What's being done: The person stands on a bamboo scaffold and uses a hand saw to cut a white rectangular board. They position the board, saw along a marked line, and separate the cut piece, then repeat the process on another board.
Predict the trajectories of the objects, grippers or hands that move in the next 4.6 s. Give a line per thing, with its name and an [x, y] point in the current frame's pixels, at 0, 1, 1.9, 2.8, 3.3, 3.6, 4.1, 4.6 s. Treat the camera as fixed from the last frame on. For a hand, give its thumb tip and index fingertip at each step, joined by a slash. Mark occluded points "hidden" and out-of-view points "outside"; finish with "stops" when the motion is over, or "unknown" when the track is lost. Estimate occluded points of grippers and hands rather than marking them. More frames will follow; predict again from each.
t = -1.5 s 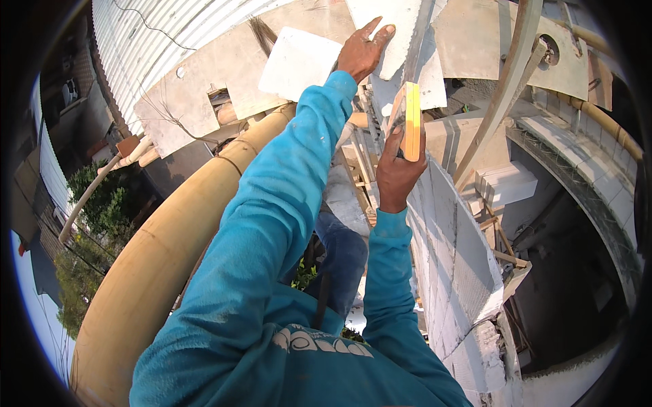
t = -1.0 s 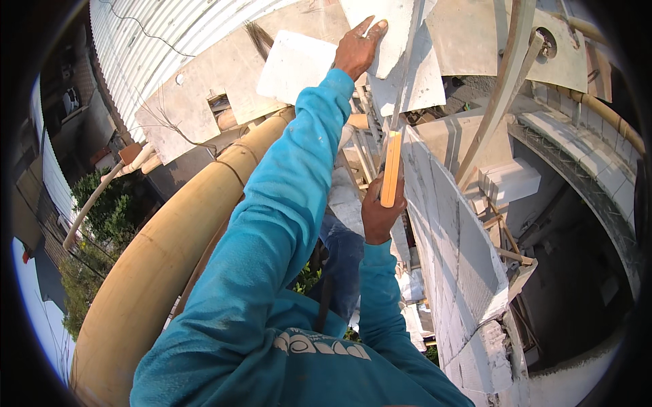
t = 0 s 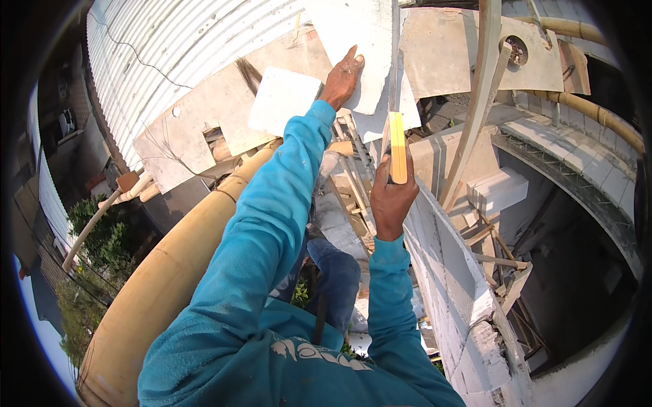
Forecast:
hand saw with yellow-orange handle: [394, 86] [383, 91] [394, 125] [388, 141] [384, 141] [382, 137] [382, 131] [379, 131]
left hand: [360, 56]/[355, 47] [361, 48]/[355, 44] [368, 49]/[358, 43] [370, 43]/[356, 33] [367, 41]/[350, 34] [369, 47]/[355, 34] [373, 49]/[360, 36] [364, 45]/[346, 32]
right hand: [385, 159]/[399, 146] [375, 182]/[392, 159] [389, 209]/[399, 194] [381, 219]/[395, 199] [374, 215]/[389, 196] [372, 212]/[384, 196] [374, 206]/[389, 185] [370, 196]/[384, 179]

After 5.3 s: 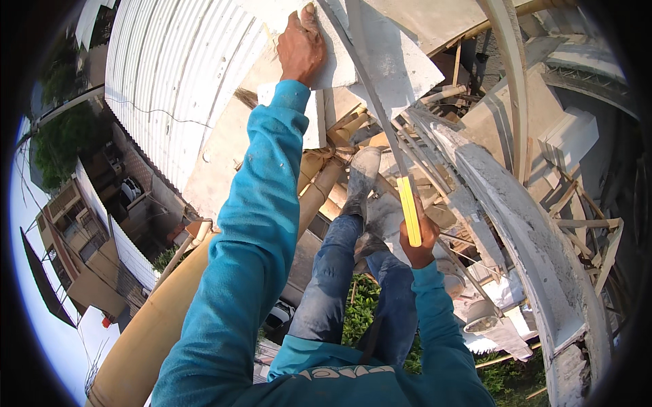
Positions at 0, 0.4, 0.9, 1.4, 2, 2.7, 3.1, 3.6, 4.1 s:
hand saw with yellow-orange handle: [388, 130] [387, 128] [395, 134] [382, 90] [359, 51] [382, 82] [382, 69] [378, 49] [373, 45]
white wedge-shaped block: [332, 43] [331, 41] [339, 45] [343, 42] [350, 18] stops
left hand: [312, 9]/[305, 21] [310, 6]/[303, 18] [316, 13]/[299, 19] [324, 12]/[311, 18] [325, 2]/[321, 14] [338, 14]/[326, 13] stops
right hand: [402, 212]/[415, 190] [406, 211]/[415, 188] [414, 211]/[421, 191] [408, 185]/[413, 154] [383, 146]/[398, 98] [412, 217]/[424, 179] [427, 197]/[439, 160] [433, 199]/[443, 163] [443, 166]/[453, 129]

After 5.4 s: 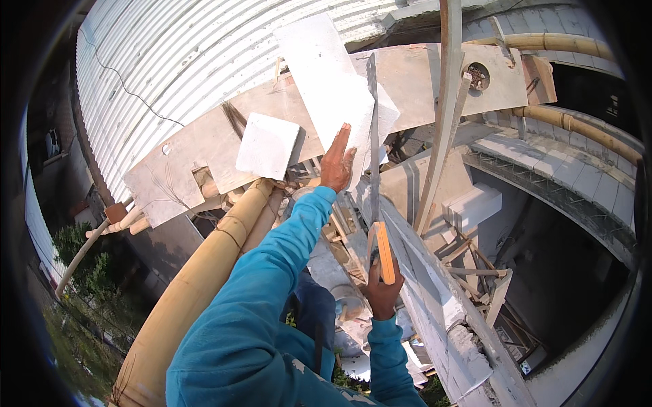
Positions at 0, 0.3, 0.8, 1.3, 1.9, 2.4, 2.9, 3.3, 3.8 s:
hand saw with yellow-orange handle: [375, 188] [371, 203] [384, 139] [375, 105] [369, 112] [363, 99] [372, 98] [374, 97] [380, 99]
white wedge-shaped block: [357, 127] [357, 134] [360, 130] [356, 112] [353, 108] [351, 112] [360, 110] [361, 104] [366, 107]
left hand: [355, 148]/[347, 127] [352, 155]/[345, 132] [353, 142]/[347, 121] [350, 114]/[343, 100] [346, 99]/[334, 97] [351, 108]/[343, 103] [362, 108]/[351, 102] [358, 94]/[347, 88] [363, 95]/[351, 90]
right hand: [374, 262]/[381, 252] [369, 283]/[379, 264] [383, 196]/[393, 180] [374, 144]/[387, 139] [368, 160]/[382, 142] [372, 137]/[386, 120] [381, 115]/[391, 103] [385, 113]/[394, 103] [393, 123]/[399, 114]

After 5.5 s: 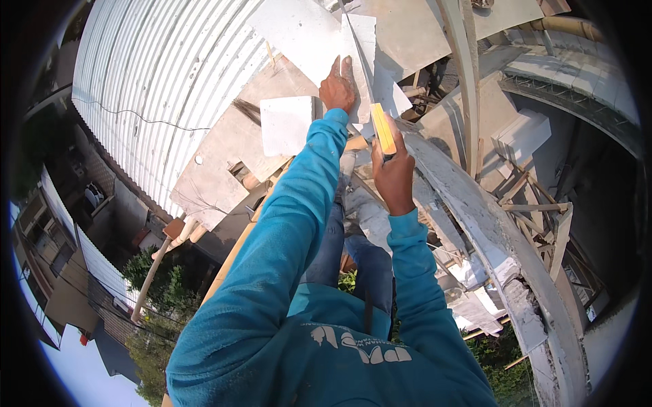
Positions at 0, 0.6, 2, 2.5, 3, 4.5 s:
hand saw with yellow-orange handle: [369, 90] [366, 90] [378, 89] [383, 94] [373, 65] [390, 138]
left hand: [348, 63]/[339, 60] [341, 51]/[332, 55] [357, 65]/[349, 64] [360, 62]/[350, 57] [358, 61]/[349, 55] [355, 49]/[345, 47]
right hand: [375, 144]/[390, 113] [369, 136]/[383, 106] [390, 153]/[401, 138] [408, 187]/[424, 147] [385, 117]/[397, 82] [393, 217]/[408, 182]

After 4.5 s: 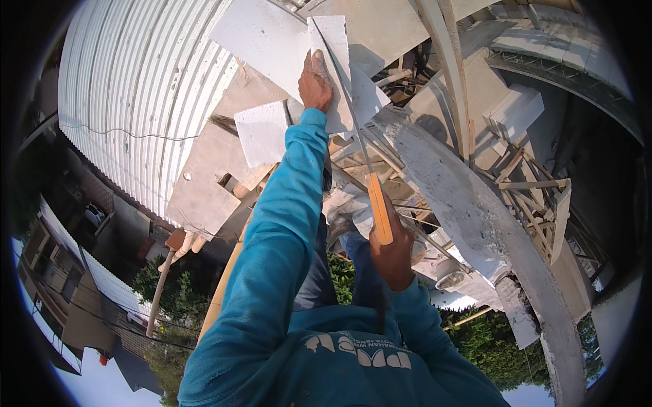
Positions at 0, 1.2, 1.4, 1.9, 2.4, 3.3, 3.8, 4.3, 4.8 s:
hand saw with yellow-orange handle: [363, 148] [371, 141] [379, 135] [357, 160] [371, 215] [350, 133] [349, 131] [349, 119] [352, 140]
white wedge-shaped block: [331, 69] [327, 71] [336, 66] [324, 84] [322, 83] [325, 76] [323, 83] [326, 87] [329, 83]
left hand: [318, 53]/[311, 50] [343, 121]/[305, 98] [351, 122]/[313, 99] [319, 136]/[303, 118] [311, 77]/[303, 73] [309, 72]/[297, 74] [311, 76]/[298, 79] [322, 78]/[300, 61] [313, 64]/[296, 50]
right hand: [373, 229]/[386, 193] [379, 205]/[388, 174] [381, 207]/[397, 171] [361, 222]/[373, 194] [378, 292]/[391, 264] [358, 183]/[367, 161] [361, 181]/[366, 160] [359, 167]/[365, 149] [357, 183]/[365, 167]

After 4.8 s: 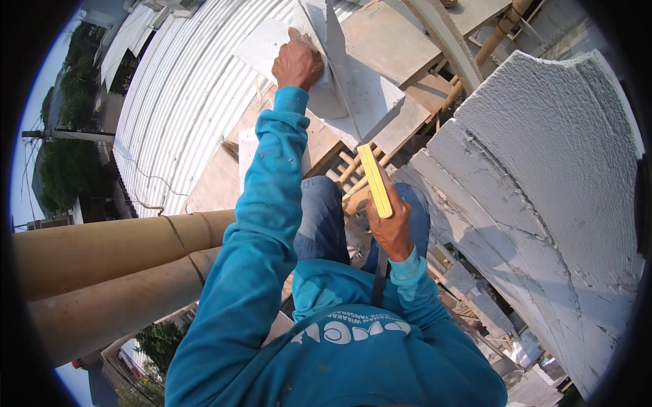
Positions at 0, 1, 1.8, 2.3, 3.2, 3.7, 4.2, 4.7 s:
hand saw with yellow-orange handle: [354, 122] [333, 84] [363, 140] [354, 144] [353, 159] [357, 143] [345, 76] [348, 79]
left hand: [305, 37]/[293, 34] [300, 38]/[293, 37] [301, 35]/[293, 38] [303, 34]/[296, 39] [302, 36]/[294, 35] [305, 37]/[299, 35] [324, 47]/[297, 30] [349, 55]/[303, 34]
right hand: [369, 200]/[378, 168] [348, 153]/[361, 112] [377, 210]/[386, 176] [367, 211]/[378, 180] [359, 229]/[371, 200] [368, 213]/[375, 183] [362, 136]/[365, 115] [364, 153]/[372, 127]

